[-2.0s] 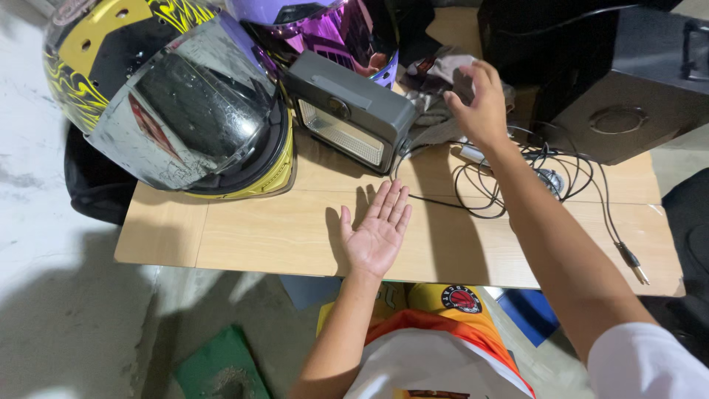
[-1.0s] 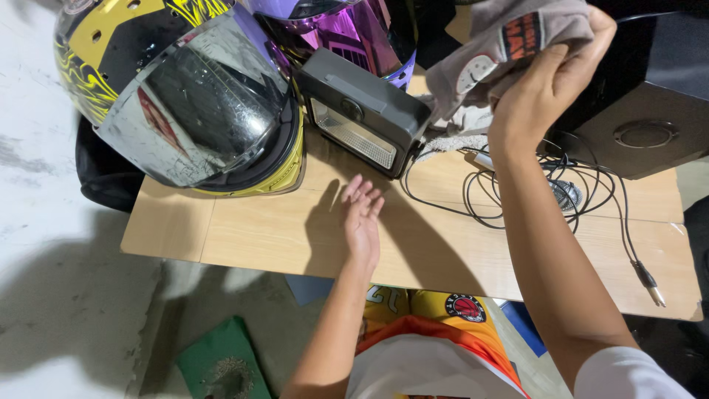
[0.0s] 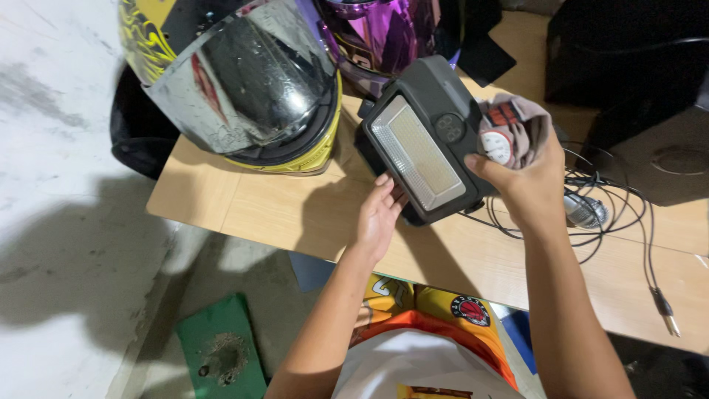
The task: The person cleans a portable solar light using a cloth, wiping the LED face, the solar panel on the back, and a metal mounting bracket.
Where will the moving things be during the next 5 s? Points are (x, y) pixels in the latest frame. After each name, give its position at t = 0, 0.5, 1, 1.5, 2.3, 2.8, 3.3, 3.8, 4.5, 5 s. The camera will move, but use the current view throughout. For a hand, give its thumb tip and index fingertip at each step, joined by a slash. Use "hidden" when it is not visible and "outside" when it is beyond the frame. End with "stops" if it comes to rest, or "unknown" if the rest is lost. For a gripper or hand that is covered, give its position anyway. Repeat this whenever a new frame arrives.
gray portable solar light: (423, 142) (417, 205) (363, 231) (340, 237) (336, 235) (307, 243) (293, 197) (284, 210) (292, 200) (287, 219)
gray cloth with red print: (510, 131) (498, 195) (440, 171) (454, 157) (402, 183) (387, 189) (350, 123) (315, 164) (317, 146) (298, 166)
left hand: (387, 184)/(397, 171) (347, 232)/(352, 212) (314, 274)/(302, 230) (300, 277)/(284, 246) (286, 250)/(268, 245) (262, 238)/(255, 235) (269, 212)/(255, 212) (307, 248)/(320, 240) (294, 220)/(251, 203) (305, 232)/(260, 211)
right hand: (469, 160)/(506, 104) (474, 221)/(475, 194) (425, 206)/(419, 195) (493, 164)/(464, 138) (399, 189)/(405, 184) (393, 183)/(389, 168) (357, 120)/(362, 97) (321, 166)/(308, 148) (329, 149)/(316, 135) (289, 201)/(273, 186)

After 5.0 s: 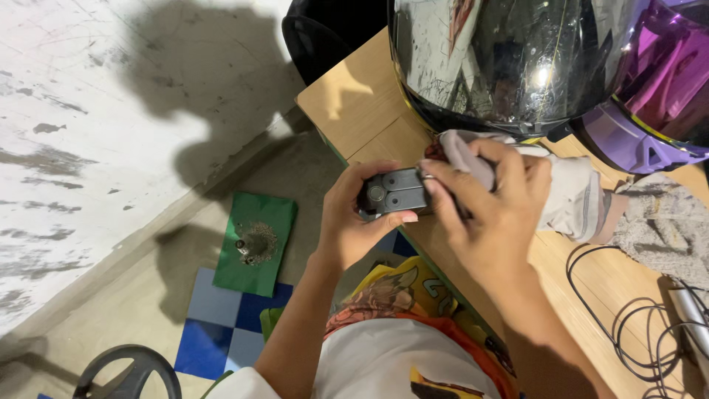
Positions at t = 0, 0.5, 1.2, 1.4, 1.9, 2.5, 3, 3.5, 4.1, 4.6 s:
gray portable solar light: (410, 193) (437, 184) (434, 178) (435, 177) (416, 183) (442, 183) (397, 190) (447, 199) (540, 257) (589, 315)
gray cloth with red print: (471, 157) (523, 147) (504, 137) (515, 133) (473, 152) (526, 165) (454, 189) (510, 181) (689, 318) outside
left hand: (414, 216)/(390, 167) (411, 211)/(389, 166) (411, 206)/(390, 163) (411, 205)/(389, 160) (408, 207)/(388, 165) (412, 207)/(392, 164) (405, 209)/(390, 168) (418, 222)/(404, 176) (491, 261)/(497, 210) (543, 304)/(562, 258)
right hand: (429, 181)/(431, 158) (496, 166)/(510, 146) (482, 158)/(485, 143) (488, 155)/(494, 137) (444, 177)/(443, 150) (514, 165)/(526, 149) (427, 203)/(443, 166) (499, 184)/(513, 166) (704, 309)/outside outside

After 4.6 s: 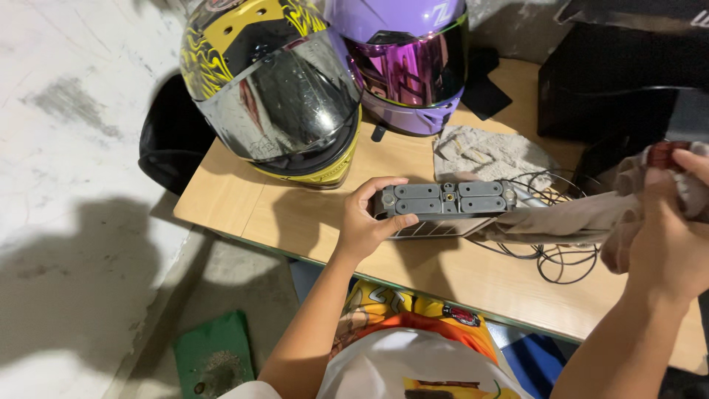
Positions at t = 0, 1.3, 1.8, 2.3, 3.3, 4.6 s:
gray portable solar light: (445, 206) (427, 203) (446, 201) (431, 199) stops
gray cloth with red print: (631, 205) (472, 172) (506, 189) (474, 178) (470, 185) (457, 193)
left hand: (415, 219)/(406, 185) (426, 206)/(416, 176) (429, 206)/(418, 174) (426, 206)/(414, 175) (317, 148)/(321, 149) (255, 118)/(276, 116)
right hand: (654, 177)/(665, 165) (446, 203)/(446, 175) (490, 191)/(493, 168) (461, 197)/(459, 171) (468, 193)/(466, 165) (467, 191)/(466, 165)

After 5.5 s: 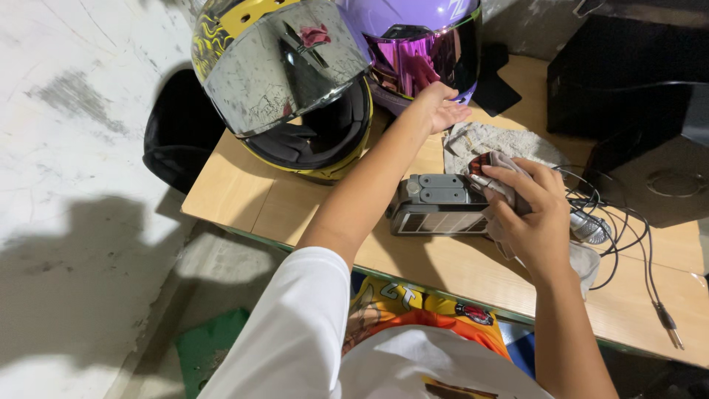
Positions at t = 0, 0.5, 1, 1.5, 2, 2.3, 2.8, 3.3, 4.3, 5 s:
gray portable solar light: (445, 205) (445, 205) (445, 205) (445, 205) (445, 205) (445, 205) (445, 205) (445, 205) (445, 205) (472, 210)
gray cloth with red print: (496, 186) (515, 180) (533, 176) (538, 174) (557, 208) (539, 175) (539, 175) (539, 175) (539, 175) (591, 168)
purple helmet with pink visor: (421, 53) (423, 54) (426, 57) (428, 56) (423, 54) (422, 37) (409, 31) (408, 34) (414, 28) (423, 55)
left hand: (456, 91)/(462, 102) (451, 103)/(458, 98) (460, 97)/(472, 99) (461, 92)/(473, 100) (429, 121)/(434, 113) (433, 132)/(441, 124) (431, 139)/(445, 125) (426, 144)/(442, 125) (414, 152)/(439, 139) (427, 231)/(406, 162)
right hand: (491, 196)/(490, 169) (492, 199)/(490, 173) (495, 201)/(493, 174) (497, 201)/(496, 176) (516, 138)/(517, 122) (469, 112)/(476, 98) (462, 92)/(442, 70) (460, 85)/(432, 56) (496, 35)/outside (600, 131)/(600, 131)

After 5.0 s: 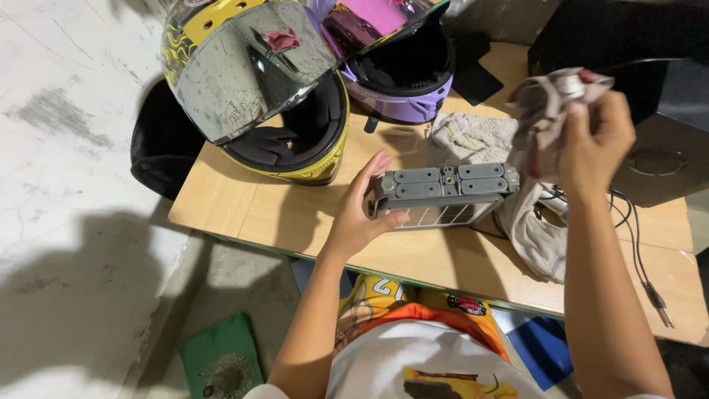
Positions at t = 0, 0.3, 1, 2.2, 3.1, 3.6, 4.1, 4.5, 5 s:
gray portable solar light: (443, 195) (442, 194) (383, 196) (434, 190) (442, 189) (441, 192) (443, 192) (442, 191) (447, 184)
gray cloth with red print: (545, 144) (558, 159) (508, 195) (499, 214) (491, 210) (493, 218) (495, 213) (503, 204) (532, 197)
left hand: (407, 220)/(383, 153) (414, 204)/(396, 157) (395, 191)/(387, 178) (406, 192)/(393, 173) (440, 192)/(428, 160) (441, 196)/(429, 163) (440, 194)/(428, 161) (441, 198)/(426, 158) (438, 187)/(419, 153)
right hand: (573, 106)/(573, 106) (570, 123)/(583, 110) (385, 177)/(385, 159) (488, 148)/(487, 146) (465, 158)/(460, 153) (465, 159)/(461, 154) (473, 155)/(470, 150) (503, 132)/(491, 133) (576, 131)/(557, 131)

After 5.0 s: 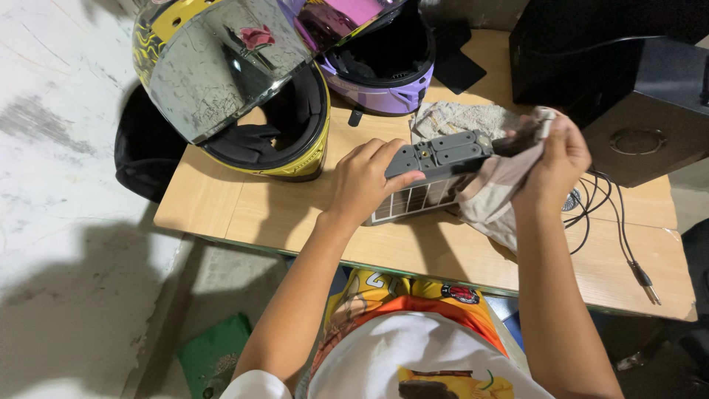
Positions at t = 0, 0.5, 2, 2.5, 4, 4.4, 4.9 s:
gray portable solar light: (430, 175) (421, 172) (456, 153) (447, 145) (436, 154) (435, 141) (476, 148)
gray cloth with red print: (504, 183) (480, 183) (499, 221) (498, 217) (488, 142) (482, 147) (546, 175)
left hand: (422, 179)/(402, 145) (404, 159)/(386, 148) (433, 172)/(421, 142) (426, 169)/(417, 138) (377, 154)/(392, 151) (368, 150)/(386, 145) (384, 162)/(410, 151)
right hand: (557, 116)/(539, 117) (522, 124)/(525, 130) (420, 218)/(416, 188) (425, 197)/(426, 174) (482, 147)/(491, 110) (489, 154)/(496, 114) (522, 165)/(585, 140)

